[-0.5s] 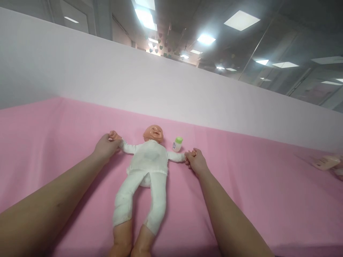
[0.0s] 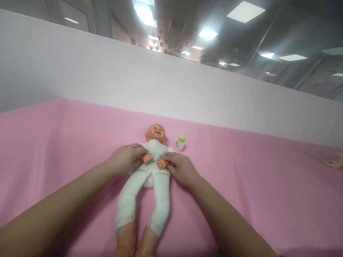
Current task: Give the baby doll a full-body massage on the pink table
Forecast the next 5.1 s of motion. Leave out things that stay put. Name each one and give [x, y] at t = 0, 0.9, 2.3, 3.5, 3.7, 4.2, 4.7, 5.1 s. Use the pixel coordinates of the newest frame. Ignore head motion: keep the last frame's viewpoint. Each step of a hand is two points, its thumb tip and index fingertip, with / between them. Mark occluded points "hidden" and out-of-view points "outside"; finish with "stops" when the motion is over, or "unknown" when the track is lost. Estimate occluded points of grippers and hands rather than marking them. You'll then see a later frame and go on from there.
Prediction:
left hand: [143, 160]/[148, 158] [124, 142]/[121, 141] [120, 143]/[118, 139] [142, 157]/[146, 151] [140, 149]/[139, 145] [121, 142]/[118, 140] [144, 153]/[147, 146] [141, 158]/[150, 154]
right hand: [170, 166]/[160, 160] [187, 153]/[195, 146] [189, 150]/[193, 149] [169, 164]/[163, 155] [175, 154]/[175, 145] [189, 152]/[194, 149] [172, 158]/[173, 149] [170, 163]/[162, 157]

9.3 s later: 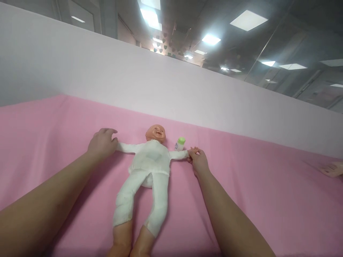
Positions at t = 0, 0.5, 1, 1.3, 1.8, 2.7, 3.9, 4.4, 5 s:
baby doll in white outfit: [150, 164] [153, 164] [156, 164] [157, 163] [156, 163] stops
left hand: [118, 141]/[118, 135] [131, 184]/[150, 166] [150, 203]/[170, 188] [141, 175]/[154, 166] [141, 162]/[152, 152] [152, 207]/[162, 192] [148, 199]/[160, 184] [146, 181]/[155, 167] [147, 168]/[151, 154]
right hand: [188, 150]/[192, 148] [189, 149]/[194, 147] [189, 150]/[195, 147] [190, 147]/[196, 144] [171, 158]/[164, 150] [189, 153]/[193, 151] [190, 147]/[192, 144] [188, 152]/[195, 148] [170, 158]/[163, 151]

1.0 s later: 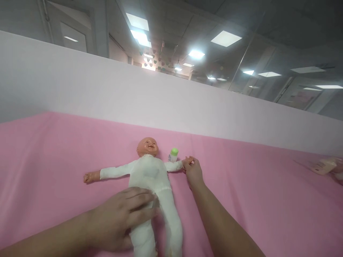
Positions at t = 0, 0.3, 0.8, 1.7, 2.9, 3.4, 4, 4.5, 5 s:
left hand: [141, 232]/[162, 211] [131, 197]/[144, 186] [132, 181]/[143, 168] [141, 238]/[152, 217] [138, 227]/[150, 208] [135, 204]/[145, 188] [138, 187]/[142, 171] [142, 230]/[152, 214] [142, 218]/[154, 206]
right hand: [183, 161]/[189, 157] [183, 159]/[190, 154] [165, 173]/[157, 164] [183, 164]/[187, 162] [183, 159]/[185, 155] [182, 164]/[189, 159] [163, 172]/[156, 165] [183, 161]/[190, 159] [182, 162]/[188, 156]

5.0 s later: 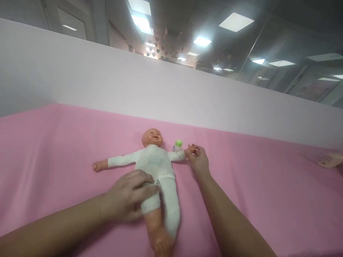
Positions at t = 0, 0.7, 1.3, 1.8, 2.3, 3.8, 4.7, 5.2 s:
left hand: [150, 199]/[161, 190] [142, 172]/[149, 160] [148, 206]/[162, 198] unknown
right hand: [187, 151]/[193, 146] [166, 162]/[160, 150] [190, 156]/[192, 153] [180, 153]/[182, 144] [166, 161]/[163, 150] [165, 157]/[160, 151] [189, 151]/[192, 150] [166, 161]/[159, 154]

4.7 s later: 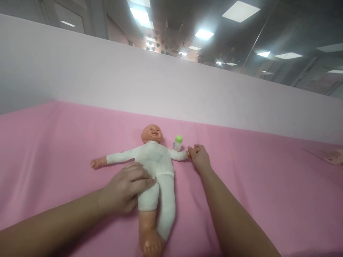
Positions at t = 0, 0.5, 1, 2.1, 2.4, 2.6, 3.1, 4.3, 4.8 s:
baby doll in white outfit: [154, 166] [151, 168] [153, 167] [142, 166] stops
right hand: [189, 149]/[193, 148] [165, 159]/[158, 152] [176, 153]/[176, 148] [154, 190]/[144, 164] [147, 193]/[139, 167] [138, 206]/[129, 185] [141, 213]/[133, 202] [143, 207]/[138, 189] [123, 250]/[124, 232]

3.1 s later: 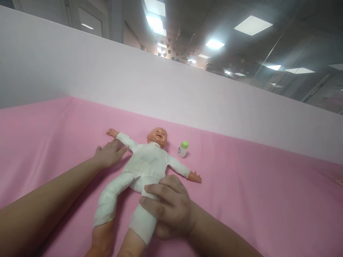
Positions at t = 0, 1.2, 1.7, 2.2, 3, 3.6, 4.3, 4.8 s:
left hand: [129, 147]/[122, 142] [127, 141]/[125, 142] unknown
right hand: [147, 215]/[141, 203] [148, 209]/[146, 190] [125, 251]/[126, 232] [156, 182]/[154, 167] [139, 212]/[140, 196] [120, 252]/[130, 248] [150, 189]/[154, 167] outside/[140, 224]

